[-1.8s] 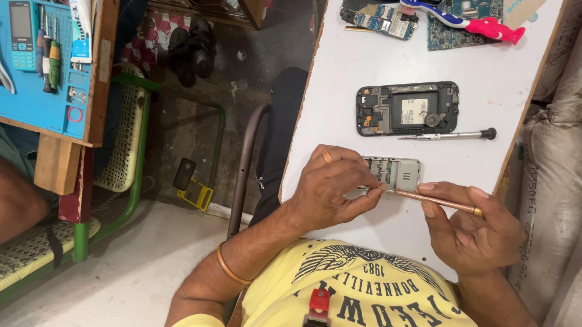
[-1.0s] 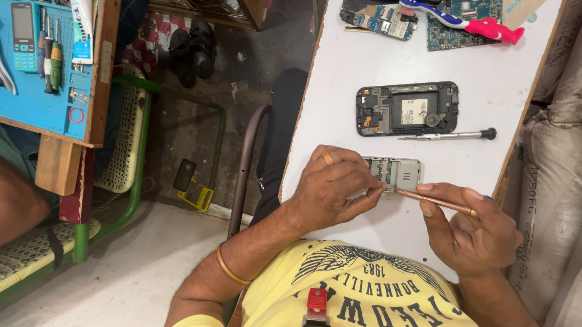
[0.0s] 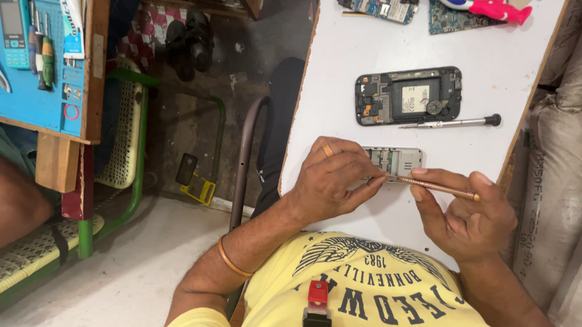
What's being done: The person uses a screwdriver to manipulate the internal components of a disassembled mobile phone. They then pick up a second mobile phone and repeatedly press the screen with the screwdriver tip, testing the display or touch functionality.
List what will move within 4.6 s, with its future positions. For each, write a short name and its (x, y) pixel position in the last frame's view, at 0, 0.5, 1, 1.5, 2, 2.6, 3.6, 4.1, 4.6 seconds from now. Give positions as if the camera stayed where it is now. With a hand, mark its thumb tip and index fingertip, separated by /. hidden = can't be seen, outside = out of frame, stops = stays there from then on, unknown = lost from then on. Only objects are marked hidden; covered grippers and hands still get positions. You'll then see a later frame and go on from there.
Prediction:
copper precision screwdriver: (433, 186) (451, 170) (442, 164) (429, 155) (421, 161) (417, 161) (417, 141) (408, 145) (412, 141)
left hand: (382, 180)/(378, 176) (372, 174)/(367, 163) (386, 176)/(383, 158) (372, 191)/(362, 147) stops
right hand: (417, 191)/(476, 165) (433, 171)/(496, 148) (428, 167)/(482, 132) (420, 153)/(456, 129) (410, 159)/(441, 142) (407, 161)/(427, 144) (393, 140)/(416, 108) (392, 155)/(407, 126) (396, 149)/(413, 120)

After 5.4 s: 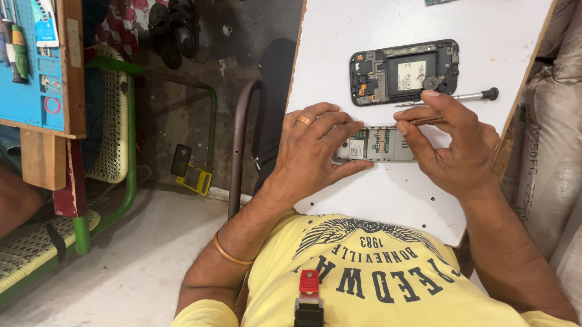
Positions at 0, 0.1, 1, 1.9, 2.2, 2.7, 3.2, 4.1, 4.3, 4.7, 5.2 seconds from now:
copper precision screwdriver: (420, 121) (419, 122) (424, 116) (425, 118) (421, 123) (416, 123) (403, 121) (401, 122) (405, 121) (405, 120) (399, 114)
right hand: (399, 120)/(427, 91) (398, 122)/(422, 93) (407, 118)/(433, 81) (405, 120)/(432, 88) (404, 124)/(429, 94) (396, 122)/(416, 96) (388, 125)/(398, 101) (388, 131)/(402, 102) (382, 121)/(403, 96) (384, 120)/(404, 98) (373, 120)/(396, 84)

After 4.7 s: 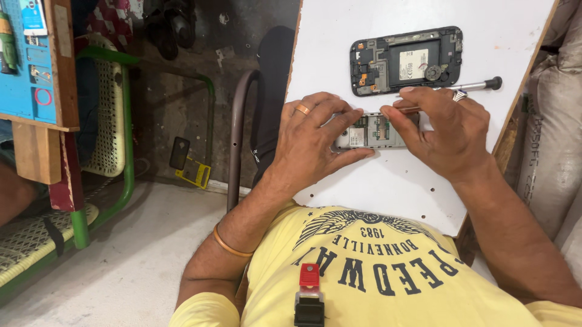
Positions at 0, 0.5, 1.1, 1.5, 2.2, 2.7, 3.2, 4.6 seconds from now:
silver keypad mobile phone: (376, 131) (376, 131) (376, 131) (376, 131) (376, 131) (376, 131) (373, 131) (384, 143)
copper precision screwdriver: (406, 109) (400, 103) (402, 106) (404, 106) (399, 110) (393, 116) (483, 117) (436, 168)
left hand: (370, 158)/(357, 116) (368, 157)/(356, 115) (369, 158)/(358, 115) (370, 158)/(357, 114) (368, 157)/(357, 116) (368, 158)/(357, 117) (358, 164)/(351, 114) (352, 155)/(353, 114)
right hand: (384, 110)/(406, 86) (374, 110)/(398, 71) (378, 106)/(401, 82) (375, 104)/(400, 74) (377, 104)/(401, 90) (375, 108)/(392, 99) (463, 114)/(486, 88) (390, 155)/(405, 138)

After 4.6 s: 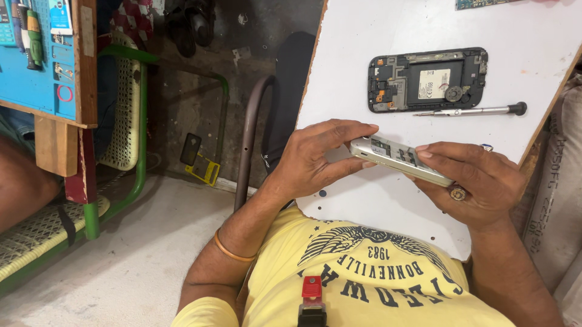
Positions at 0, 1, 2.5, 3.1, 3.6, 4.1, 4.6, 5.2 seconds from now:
silver keypad mobile phone: (402, 160) (401, 145) (382, 155) (395, 154) stops
copper precision screwdriver: (454, 190) (438, 170) (455, 152) (455, 153) (457, 146) (420, 135) (392, 147) (398, 140)
left hand: (368, 170)/(373, 130) (371, 170)/(370, 130) (370, 183)/(380, 128) (376, 180)/(384, 130) (379, 175)/(382, 134) stops
right hand: (406, 171)/(424, 157) (411, 159)/(421, 147) (462, 155)/(470, 139) (454, 155)/(482, 142) (444, 148)/(484, 133) (417, 139)/(443, 126) (390, 150)/(399, 157) (394, 144)/(412, 135)

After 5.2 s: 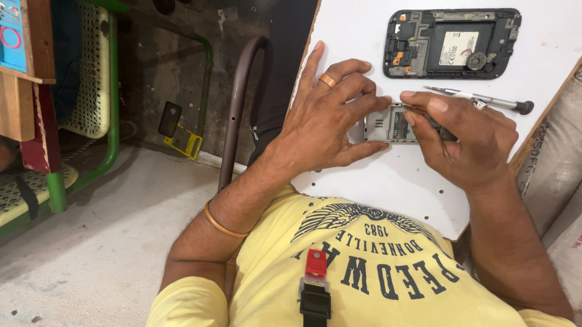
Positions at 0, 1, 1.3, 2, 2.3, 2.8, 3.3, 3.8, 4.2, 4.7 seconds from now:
silver keypad mobile phone: (412, 124) (412, 124) (412, 124) (412, 124) (412, 124) (412, 124) (412, 124) (412, 124) (412, 124) (429, 109)
copper precision screwdriver: (416, 108) (414, 117) (432, 95) (450, 92) (433, 99) (427, 102) (423, 105) (442, 95) (518, 93) (562, 134)
left hand: (386, 149)/(385, 105) (387, 146)/(385, 99) (387, 145)/(386, 97) (382, 147)/(388, 98) (384, 147)/(386, 99) (383, 147)/(385, 99) (384, 147)/(387, 98) (388, 143)/(388, 91) stops
right hand: (407, 113)/(437, 100) (403, 114)/(427, 119) (411, 99)/(442, 85) (430, 97)/(480, 69) (413, 102)/(453, 84) (406, 105)/(445, 89) (418, 106)/(444, 100) (419, 93)/(459, 79) (489, 96)/(509, 94) outside/(555, 138)

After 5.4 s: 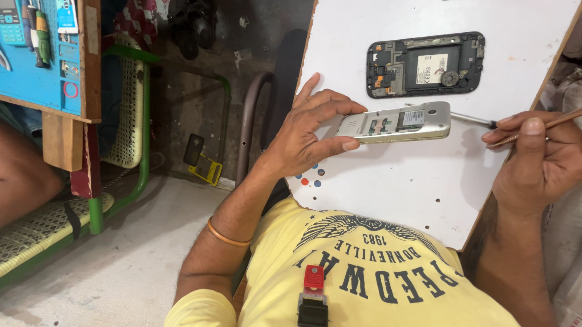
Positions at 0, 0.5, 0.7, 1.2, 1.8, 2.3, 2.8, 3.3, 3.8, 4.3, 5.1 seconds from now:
silver keypad mobile phone: (395, 124) (398, 132) (400, 133) (406, 141) (399, 147) (398, 150) (398, 146) (409, 150) (412, 151) (409, 159) (388, 152)
copper precision screwdriver: (543, 127) (532, 125) (522, 125) (487, 131) (443, 169) (471, 170) (453, 179) (472, 179) (460, 182) (476, 190) (449, 169)
left hand: (358, 149)/(364, 116) (368, 161)/(366, 116) (374, 165)/(371, 115) (371, 157)/(378, 134) (370, 165)/(375, 143) (372, 135)/(378, 116) (372, 124)/(382, 129) (383, 165)/(390, 145) (387, 164)/(392, 145) (373, 172)/(387, 147) (365, 157)/(377, 126)
right hand: (534, 121)/(508, 137) (515, 125)/(547, 109) (505, 125)/(559, 98) (462, 145)/(484, 118) (420, 166)/(427, 147) (415, 184)/(440, 132) (420, 170)/(428, 149) (422, 173)/(439, 147) (419, 167)/(439, 152) (428, 174)/(446, 154) (407, 177)/(429, 136)

